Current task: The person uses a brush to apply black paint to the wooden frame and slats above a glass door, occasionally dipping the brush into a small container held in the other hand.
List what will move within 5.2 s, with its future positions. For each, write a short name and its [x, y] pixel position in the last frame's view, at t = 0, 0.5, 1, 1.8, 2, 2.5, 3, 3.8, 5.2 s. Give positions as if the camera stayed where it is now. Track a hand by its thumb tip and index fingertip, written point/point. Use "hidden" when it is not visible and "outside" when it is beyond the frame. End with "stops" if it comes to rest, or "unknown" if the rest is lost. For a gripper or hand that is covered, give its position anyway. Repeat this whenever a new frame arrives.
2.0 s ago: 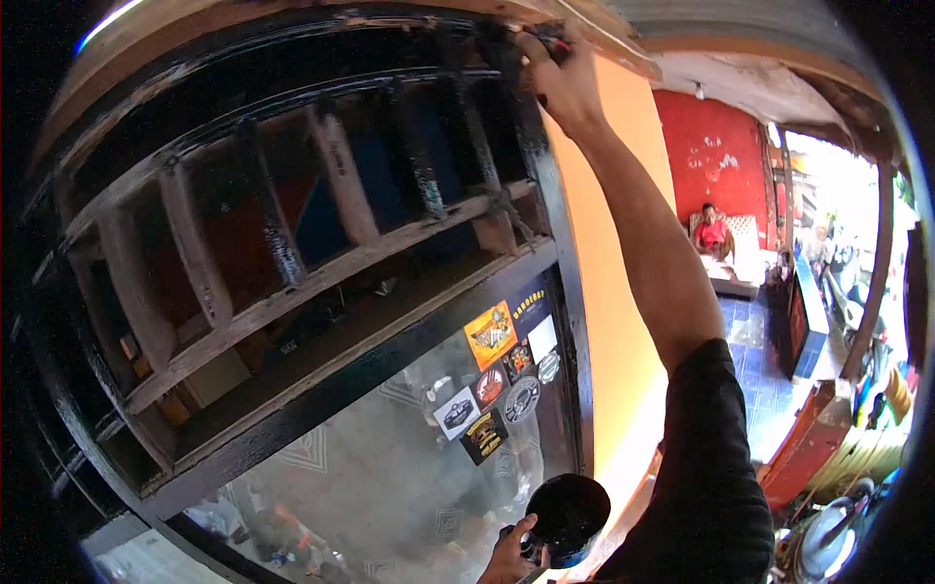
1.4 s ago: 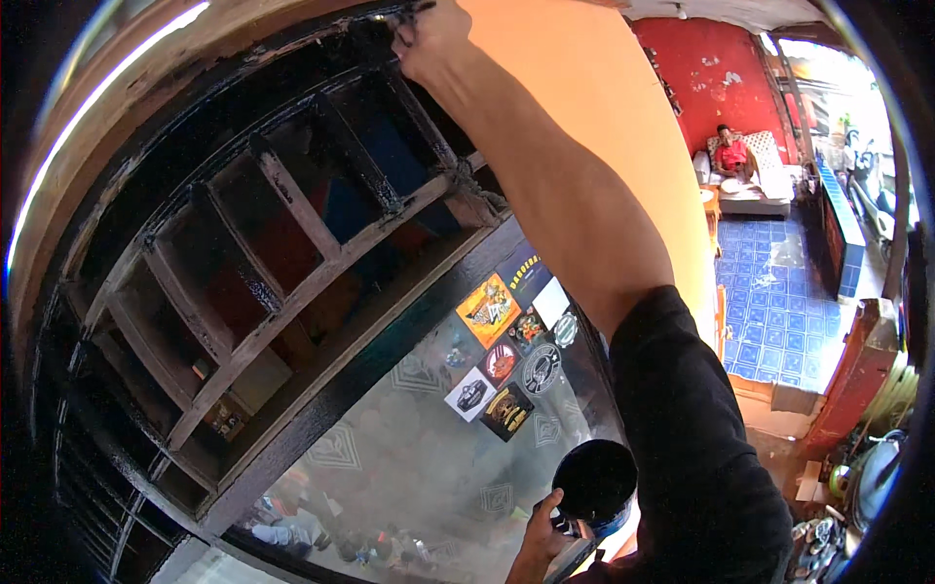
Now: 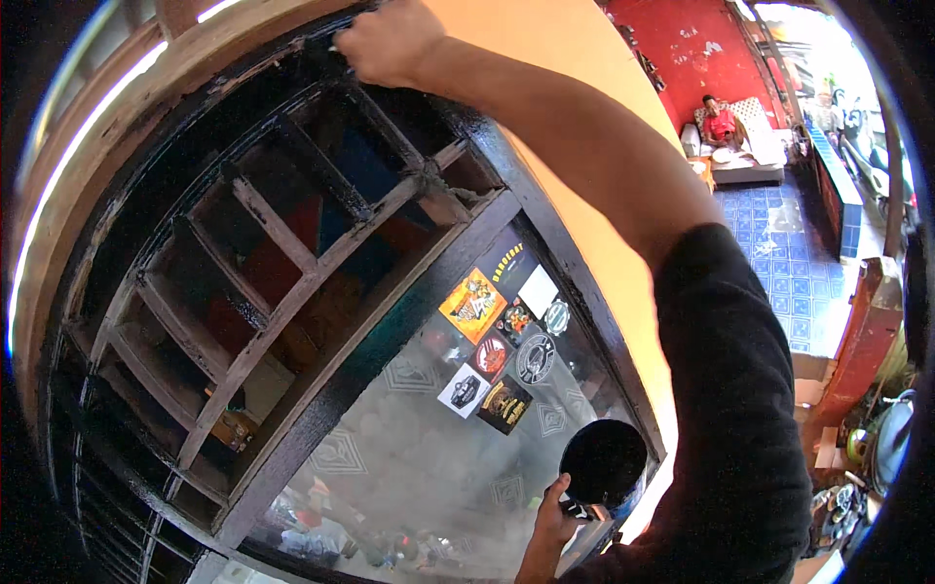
blue container of black paint: [603, 469] [607, 464] [608, 465] [598, 470] [595, 468] [606, 457] [626, 452] [645, 456] [601, 477]
small red-handled paintbrush: [333, 47] [342, 37] [376, 26] [367, 28] [349, 19] [348, 44] [342, 47] [353, 40] [373, 26]
left hand: [562, 475]/[570, 472] [564, 470]/[575, 469] [566, 472]/[583, 467] [556, 475]/[562, 472] [553, 476]/[562, 474] [565, 466]/[574, 468] [588, 459]/[594, 461] [607, 458]/[620, 460] [558, 480]/[568, 485]
right hand: [361, 55]/[368, 49] [341, 31]/[351, 33] [378, 13]/[367, 30] [377, 33]/[374, 27] [374, 18]/[381, 18] [373, 38]/[379, 35] [372, 35]/[371, 27] [366, 22]/[354, 13] [392, 13]/[411, 33]

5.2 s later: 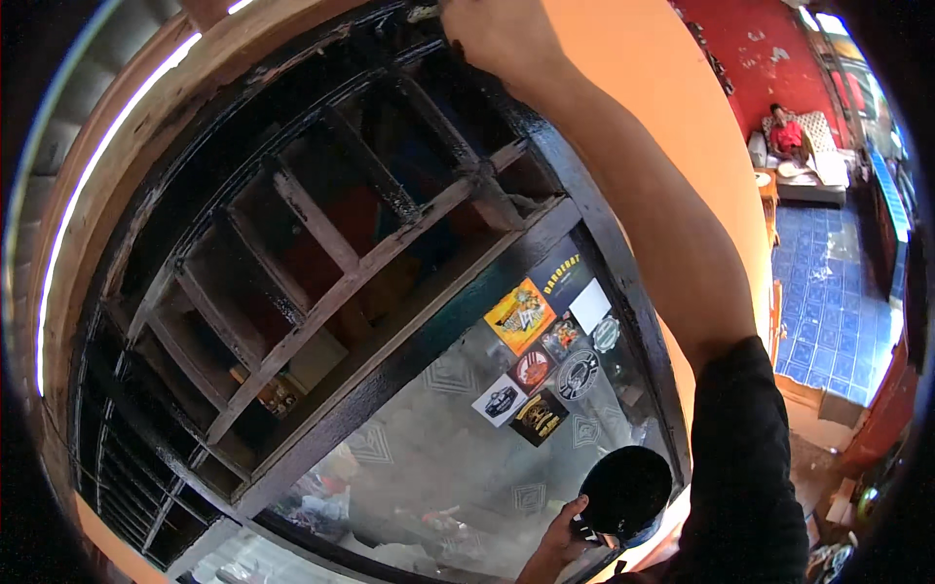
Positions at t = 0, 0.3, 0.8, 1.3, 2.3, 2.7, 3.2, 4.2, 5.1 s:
blue container of black paint: [624, 496] [638, 493] [661, 497] [646, 508] [631, 519] [626, 539] [645, 514] [642, 495] [649, 498]
small red-handled paintbrush: [427, 12] [347, 56] [343, 47] [572, 213] [671, 492] [663, 497] [659, 494] [652, 486] [651, 483]
left hand: [581, 494]/[590, 498] [593, 491]/[601, 494] [616, 491]/[625, 492] [607, 501]/[617, 508] [594, 543]/[599, 547] [593, 553]/[597, 555] [616, 526]/[609, 528] [622, 503]/[603, 500] [627, 497]/[608, 503]
right hand: outside/[469, 20] [362, 49]/[383, 48] [359, 34]/[376, 44] [660, 194]/[667, 241] [688, 482]/[683, 492] [690, 489]/[684, 497] [669, 471]/[673, 467] [656, 477]/[667, 469] [650, 481]/[664, 464]

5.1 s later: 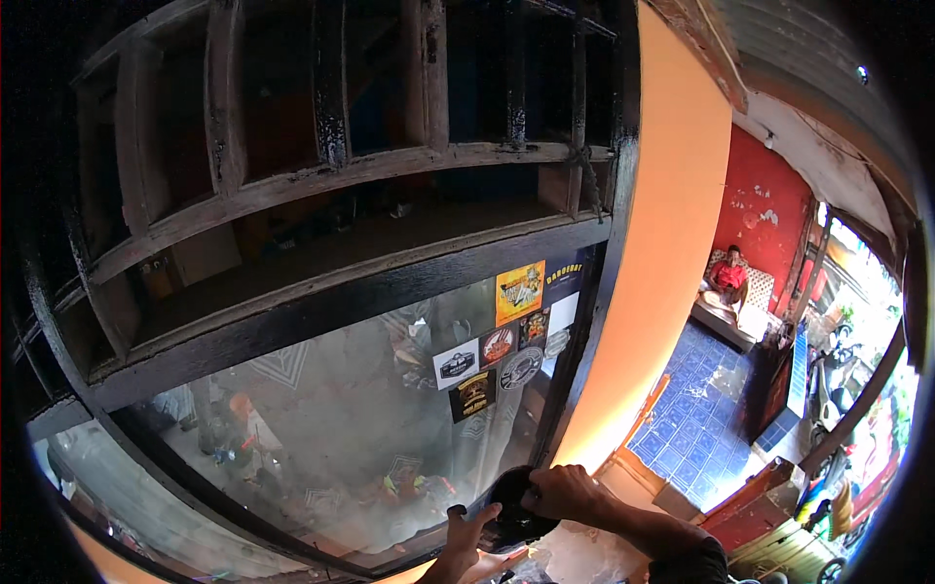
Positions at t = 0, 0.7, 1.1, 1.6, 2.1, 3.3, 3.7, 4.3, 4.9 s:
blue container of black paint: [514, 510] [501, 513] [501, 514] [508, 506] [511, 500] [528, 500] [534, 508] [534, 513] [537, 519]
small red-handled paintbrush: [529, 496] [526, 496] [529, 497] [553, 483] [545, 496] [579, 473] [637, 200] [358, 33] [361, 92]
left hand: [497, 502]/[468, 502] [486, 511]/[460, 503] [479, 506]/[456, 510] [476, 492]/[469, 500] [511, 503]/[475, 484] [509, 488]/[481, 496] [511, 491]/[489, 497] [510, 497]/[497, 500] [516, 507]/[512, 502]
right hand: [529, 495]/[544, 483] [527, 498]/[532, 485] [524, 499]/[524, 487] [557, 473]/[555, 472] [540, 493]/[545, 480] [595, 451]/[599, 462] [700, 228]/[692, 217] [354, 26]/[356, 1] [370, 47]/[345, 56]

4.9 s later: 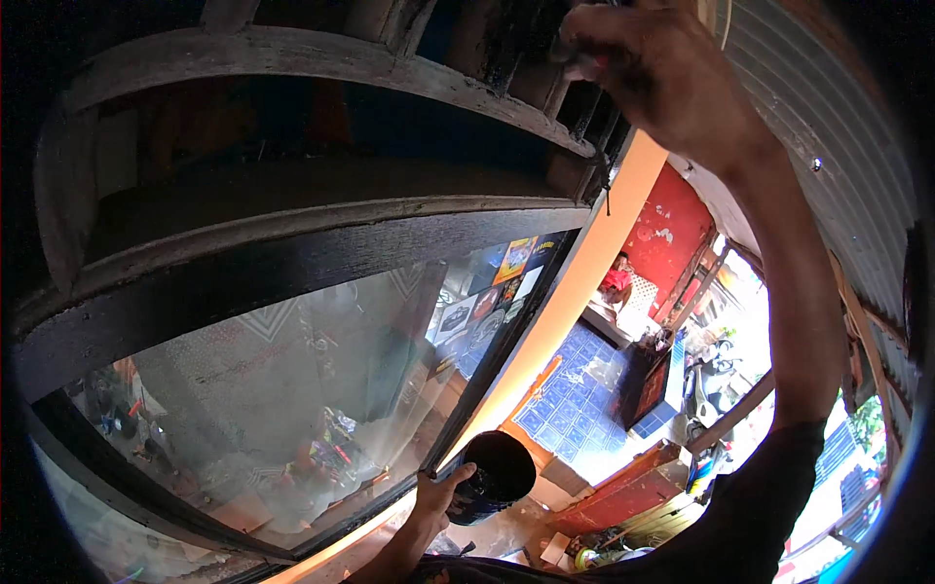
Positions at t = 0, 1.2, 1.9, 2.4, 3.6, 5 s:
blue container of black paint: [488, 477] [483, 493] [487, 494] [486, 494] [483, 498] [470, 499]
small red-handled paintbrush: [573, 58] [604, 36] [581, 27] [567, 47] [596, 85] [599, 38]
left hand: [472, 466]/[455, 464] [466, 479]/[456, 475] [469, 480]/[448, 480] [471, 480]/[458, 478] [469, 483]/[445, 481] [454, 485]/[431, 480]
right hand: [606, 37]/[591, 29] [566, 36]/[594, 44] [593, 21]/[601, 33] [589, 28]/[599, 50] [626, 116]/[631, 114] [609, 18]/[616, 31]

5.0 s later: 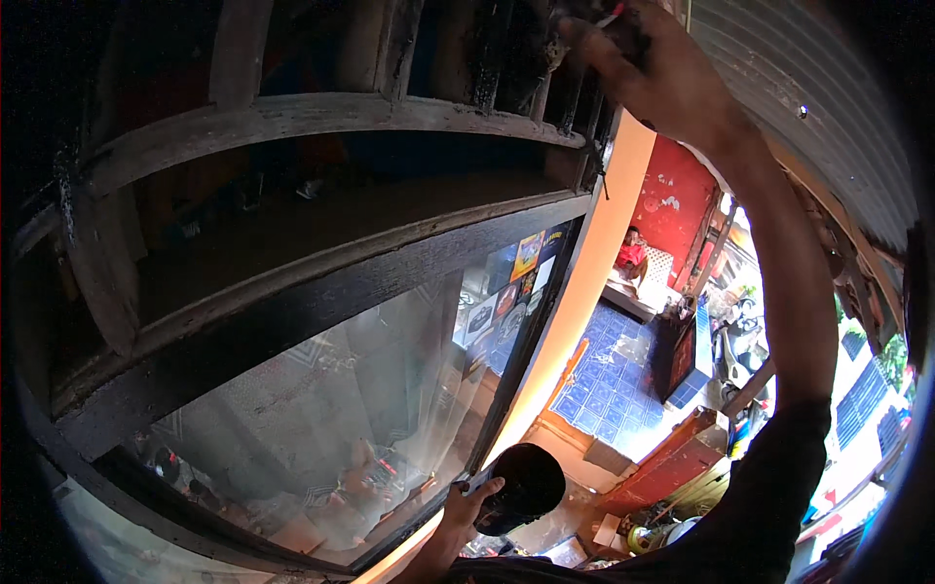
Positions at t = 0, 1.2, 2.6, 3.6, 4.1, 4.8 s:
small red-handled paintbrush: [567, 41] [584, 68] [553, 12] [567, 4] outside [528, 50]
right hand: [572, 21]/[581, 30] [607, 22]/[601, 14] [588, 22]/[552, 3] [611, 26]/[567, 2] outside [554, 49]/[522, 23]

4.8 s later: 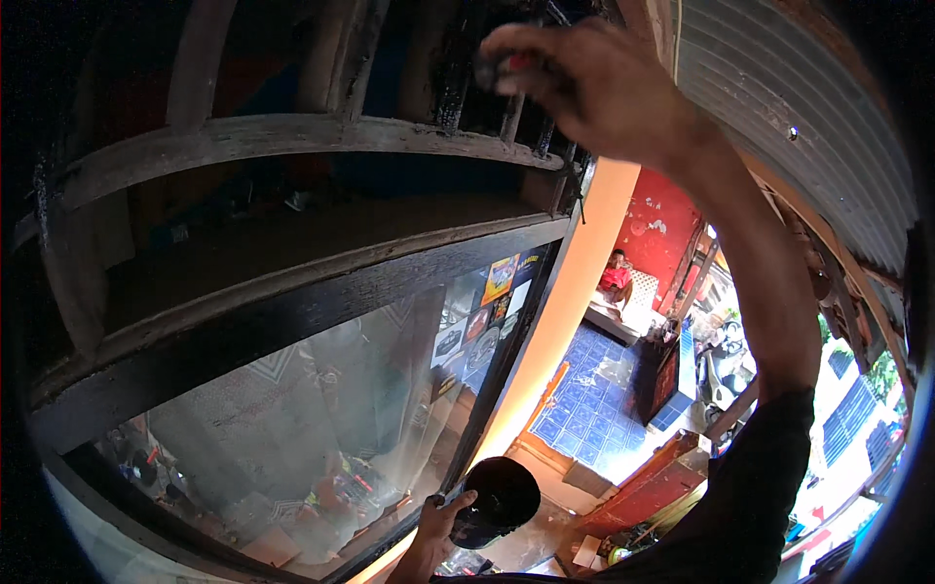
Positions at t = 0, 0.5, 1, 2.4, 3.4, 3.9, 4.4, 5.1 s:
blue container of black paint: [494, 502] [485, 500] [496, 504] [494, 514] [504, 508] [506, 480] [496, 476] [497, 481]
small red-handled paintbrush: [500, 67] [511, 69] [539, 45] [567, 181] [604, 51] [550, 462] [497, 460] hidden
left hand: [471, 490]/[461, 490] [465, 489]/[450, 488] [476, 493]/[461, 491] [472, 503]/[467, 496] [486, 494]/[479, 495] [489, 471]/[469, 470] [485, 475]/[461, 469] [492, 480]/[460, 473]
right hand: [528, 67]/[494, 39] [532, 70]/[508, 37] [573, 58]/[540, 23] [590, 182]/[565, 162] [632, 67]/[612, 34] [539, 462]/[542, 454] [507, 467]/[507, 462] [510, 466]/[514, 453]

